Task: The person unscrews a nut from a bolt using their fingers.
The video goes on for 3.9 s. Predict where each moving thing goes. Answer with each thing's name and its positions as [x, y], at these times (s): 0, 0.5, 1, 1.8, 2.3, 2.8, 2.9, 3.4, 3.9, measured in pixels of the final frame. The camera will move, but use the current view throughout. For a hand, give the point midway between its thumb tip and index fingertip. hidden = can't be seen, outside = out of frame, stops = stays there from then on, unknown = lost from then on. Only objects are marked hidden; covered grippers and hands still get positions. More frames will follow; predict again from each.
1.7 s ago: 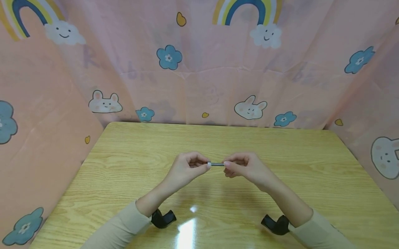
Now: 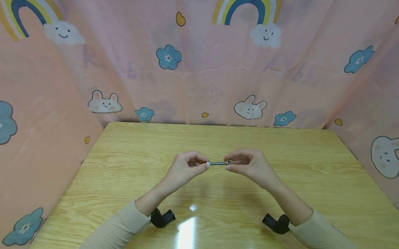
silver metal bolt: [216, 163] [215, 162] [213, 161] [211, 163] [211, 167] [210, 171] stops
small silver hex nut: [229, 162] [231, 161] [232, 161] [231, 163] [227, 168] [223, 172] stops
left hand: [215, 164] [214, 162] [213, 161] [213, 163] [214, 167] [213, 171] stops
right hand: [231, 163] [233, 161] [235, 161] [235, 164] [231, 168] [228, 172] stops

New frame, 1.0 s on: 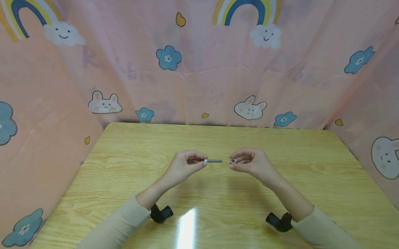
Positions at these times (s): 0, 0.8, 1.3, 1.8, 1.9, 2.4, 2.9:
silver metal bolt: [213, 161] [211, 163] [211, 168] [211, 171] stops
small silver hex nut: [233, 161] [231, 164] [227, 168] [223, 172] stops
left hand: [213, 161] [213, 164] [214, 167] [213, 171] stops
right hand: [235, 162] [235, 165] [231, 168] [228, 172] stops

